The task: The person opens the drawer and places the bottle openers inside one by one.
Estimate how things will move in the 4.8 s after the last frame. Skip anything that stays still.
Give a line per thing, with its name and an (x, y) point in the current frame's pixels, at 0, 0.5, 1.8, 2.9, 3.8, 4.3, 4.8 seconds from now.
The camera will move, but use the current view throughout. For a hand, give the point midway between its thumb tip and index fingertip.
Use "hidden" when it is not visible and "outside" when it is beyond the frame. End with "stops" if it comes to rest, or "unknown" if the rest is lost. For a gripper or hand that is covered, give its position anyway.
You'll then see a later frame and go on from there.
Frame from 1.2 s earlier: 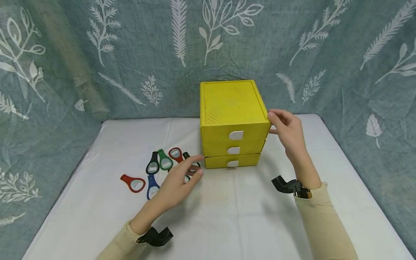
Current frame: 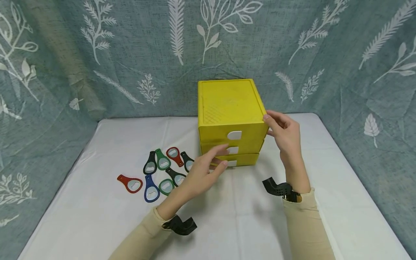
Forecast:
yellow drawer with white handle: (234, 134) (234, 134) (235, 136) (237, 141) (239, 149) stops
left hand: (220, 154) (220, 147) (222, 139) (225, 149) (227, 165) (225, 169) (222, 166)

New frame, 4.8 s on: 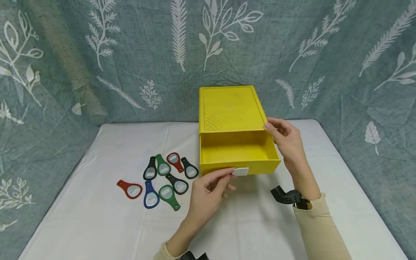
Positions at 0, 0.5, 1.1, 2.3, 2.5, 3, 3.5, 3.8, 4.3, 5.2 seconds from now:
left hand: (223, 172) (174, 188) (162, 192) (162, 193) (163, 193) (163, 194) (163, 191) (163, 192) (164, 191) (165, 194)

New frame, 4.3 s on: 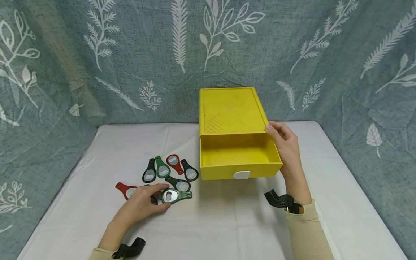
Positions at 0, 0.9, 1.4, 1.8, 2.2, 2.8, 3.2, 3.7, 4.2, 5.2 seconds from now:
green bottle opener: (175, 196) (175, 197) (174, 196) (163, 184) (158, 158) (217, 144) (223, 161) stops
left hand: (163, 194) (165, 197) (164, 196) (151, 184) (145, 162) (201, 147) (207, 143) (171, 162) (165, 180) (168, 184)

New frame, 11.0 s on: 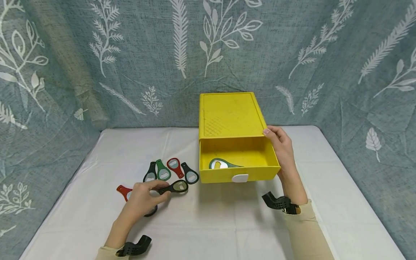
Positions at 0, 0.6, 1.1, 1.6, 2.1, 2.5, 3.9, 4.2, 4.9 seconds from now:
black bottle opener: (175, 187) (153, 162) (165, 146) (206, 150) (222, 146) (228, 147) (223, 160) stops
left hand: (163, 187) (139, 167) (148, 154) (188, 153) (205, 149) (211, 148) (149, 190) (152, 194) (155, 196)

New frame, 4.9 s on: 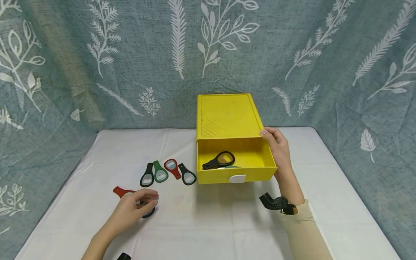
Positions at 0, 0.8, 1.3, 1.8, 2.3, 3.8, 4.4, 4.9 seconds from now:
blue bottle opener: (147, 207) (149, 200) (156, 198) (157, 200) (158, 204) (161, 195) (162, 194) (156, 187)

